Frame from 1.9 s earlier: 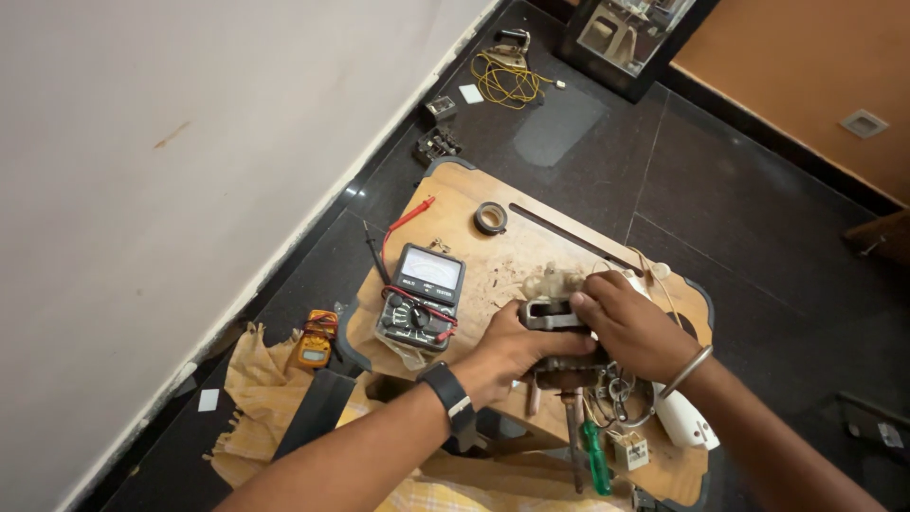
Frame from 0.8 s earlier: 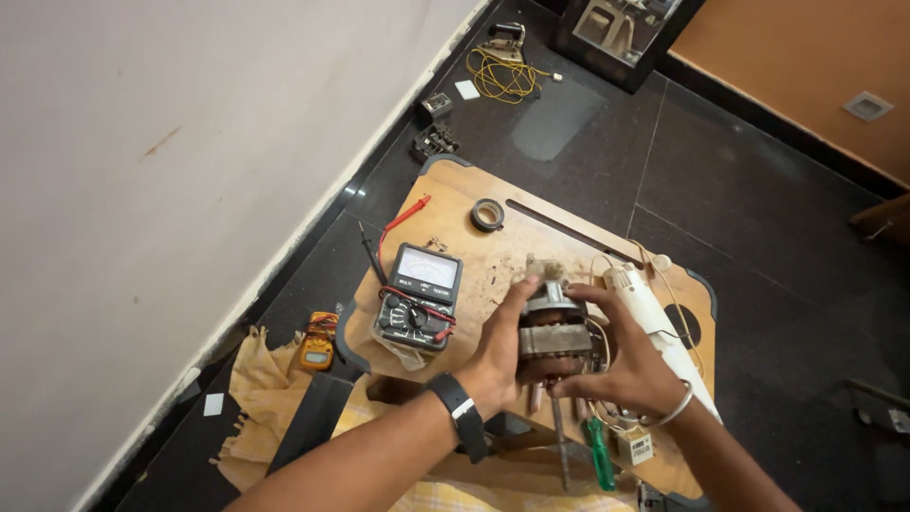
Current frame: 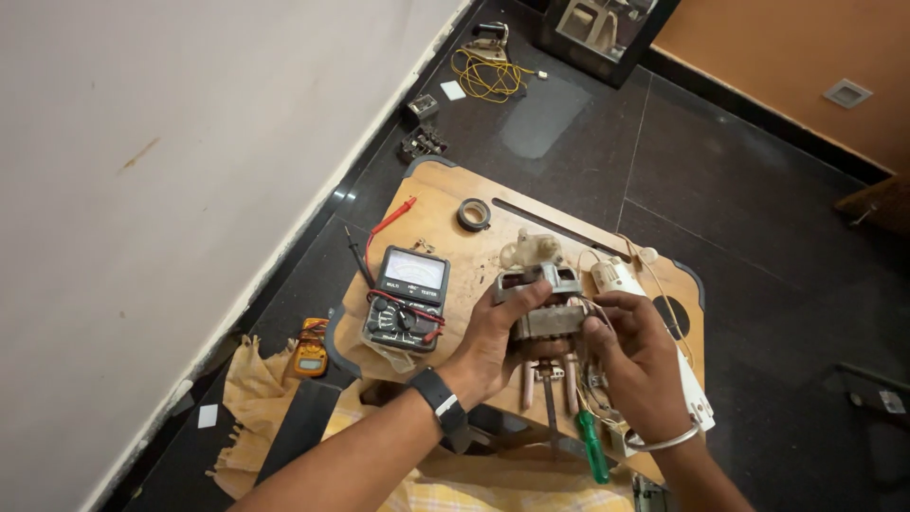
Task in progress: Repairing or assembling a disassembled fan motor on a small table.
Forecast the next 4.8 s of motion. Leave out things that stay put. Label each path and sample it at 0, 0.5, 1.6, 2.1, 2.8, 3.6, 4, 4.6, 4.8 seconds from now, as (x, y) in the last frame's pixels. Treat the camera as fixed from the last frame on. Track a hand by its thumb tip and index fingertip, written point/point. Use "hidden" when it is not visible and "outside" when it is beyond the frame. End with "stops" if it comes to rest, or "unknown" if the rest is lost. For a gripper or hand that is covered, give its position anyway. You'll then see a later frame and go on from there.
fan motor with metal end bracket, shaft and wires: (546, 316) (546, 317) (532, 302) (542, 308) (535, 303) (532, 315) (530, 316) (537, 323) (537, 322)
left hand: (540, 285)/(550, 282) (509, 273)/(550, 299) (517, 256)/(540, 277) (539, 266)/(537, 265) (518, 249)/(535, 264) (511, 251)/(538, 272) (513, 250)/(539, 270) (521, 259)/(547, 284) (518, 256)/(550, 287)
right hand: (591, 324)/(595, 305) (591, 321)/(579, 304) (575, 292)/(561, 283) (582, 295)/(575, 282) (575, 305)/(569, 273) (578, 320)/(570, 308) (563, 326)/(553, 309) (599, 309)/(580, 302) (626, 326)/(604, 313)

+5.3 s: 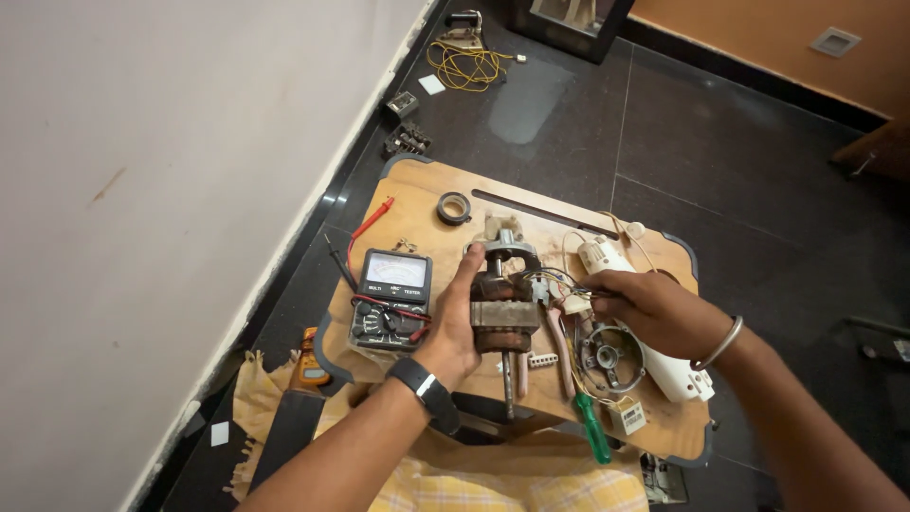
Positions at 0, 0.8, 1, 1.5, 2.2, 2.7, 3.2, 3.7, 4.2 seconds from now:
fan motor with metal end bracket, shaft and wires: (505, 304) (500, 300) (501, 300) (494, 295) (504, 306) (507, 308) (516, 310) (521, 316) (526, 321)
left hand: (473, 248)/(502, 266) (462, 239)/(509, 264) (465, 238)/(512, 266) (459, 236)/(494, 255) (475, 246)/(497, 255) (476, 251)/(501, 267) (490, 254)/(500, 258) (499, 269)/(500, 267) (508, 271)/(515, 271)
right hand: (596, 305)/(581, 295) (613, 299)/(589, 274) (604, 345)/(561, 282) (642, 297)/(639, 294) (580, 254)/(564, 253) (560, 269)/(553, 296) (562, 273)/(543, 284) (553, 274)/(529, 279) (589, 294)/(547, 290)

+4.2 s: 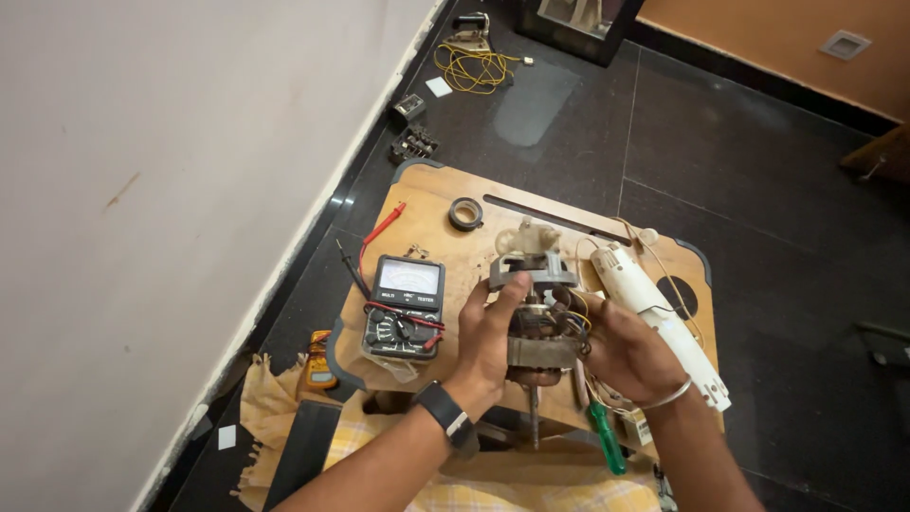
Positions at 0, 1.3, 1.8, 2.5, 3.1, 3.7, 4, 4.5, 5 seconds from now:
left hand: (522, 279)/(527, 277) (514, 272)/(518, 268) (521, 277)/(524, 276) (527, 286)/(526, 286) (511, 291)/(533, 312) (506, 287)/(529, 300) stops
right hand: (602, 301)/(559, 297) (626, 298)/(601, 289) (606, 293)/(571, 307) (580, 316)/(566, 325) (566, 312)/(578, 312) (610, 323)/(579, 318) (603, 334)/(570, 332) (608, 334)/(595, 337) (608, 331)/(597, 332)

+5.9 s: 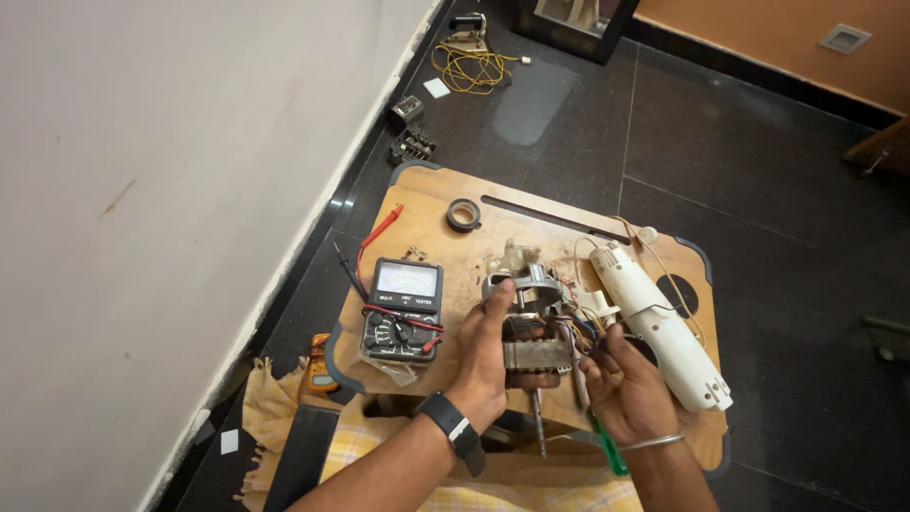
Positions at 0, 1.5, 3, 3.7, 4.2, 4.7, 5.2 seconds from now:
fan motor with metal end bracket, shaft and wires: (533, 341) (541, 354) (532, 345) (516, 328) (513, 321) (522, 320) (512, 314)
left hand: (507, 285)/(525, 298) (516, 298)/(533, 317) (521, 300)/(520, 312) (507, 274)/(487, 294) (510, 293)/(483, 281) (548, 292)/(538, 253) (532, 281)/(540, 270)
right hand: (620, 328)/(599, 337) (578, 343)/(579, 330) (552, 320)/(564, 288) (537, 300)/(546, 284) (538, 289)/(552, 288) stops

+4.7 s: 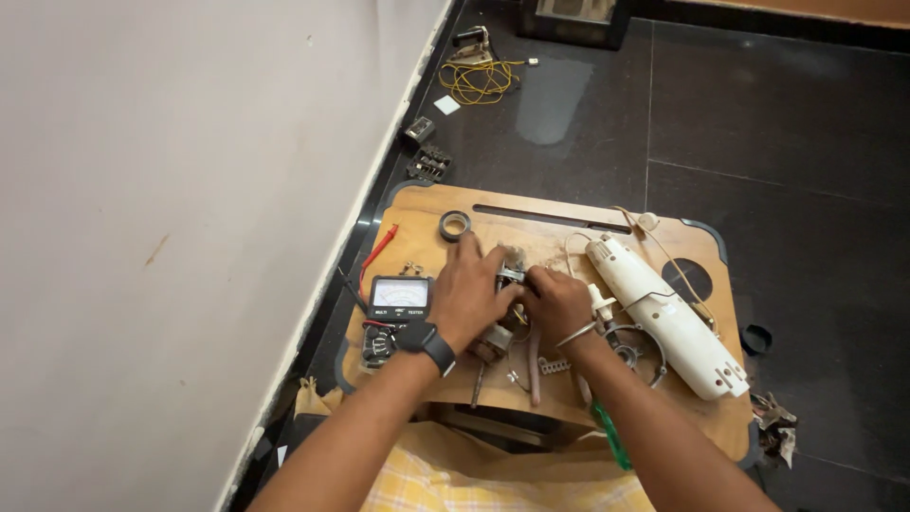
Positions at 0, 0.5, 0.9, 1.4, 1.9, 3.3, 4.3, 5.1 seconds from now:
fan motor with metal end bracket, shaft and wires: (502, 320) (495, 315) (494, 313) (494, 315) (493, 319) (500, 315) (497, 312) (502, 279)
left hand: (517, 291)/(505, 255) (509, 281)/(517, 270) (506, 276)/(514, 264) (503, 272)/(512, 259) (508, 276)/(516, 265) (498, 296)/(506, 263) (513, 349)/(463, 310) (517, 320)/(467, 286)
right hand: (517, 288)/(532, 284) (518, 286)/(532, 282) (522, 296)/(536, 282) (539, 277)/(532, 264) (529, 274)/(530, 269) (546, 274)/(547, 239) (511, 298)/(521, 247) (533, 271)/(559, 223)

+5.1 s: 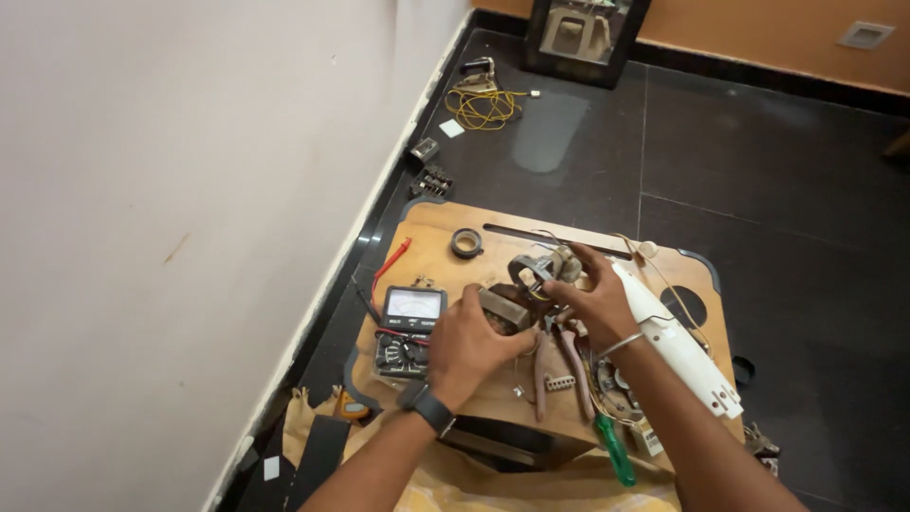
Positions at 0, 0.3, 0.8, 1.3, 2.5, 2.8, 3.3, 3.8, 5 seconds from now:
left hand: (534, 337)/(484, 302) (536, 341)/(487, 287) (539, 342)/(501, 290) (533, 348)/(498, 279) (530, 340)/(502, 276) (531, 343)/(502, 274) (532, 344)/(500, 271) (529, 348)/(505, 271) (531, 352)/(495, 259)
right hand: (548, 291)/(572, 248) (564, 279)/(573, 252) (599, 295)/(590, 248) (600, 292)/(590, 265) (603, 298)/(602, 237) (586, 296)/(577, 266) (598, 255)/(600, 256) (612, 252)/(610, 254) (575, 256)/(574, 254)

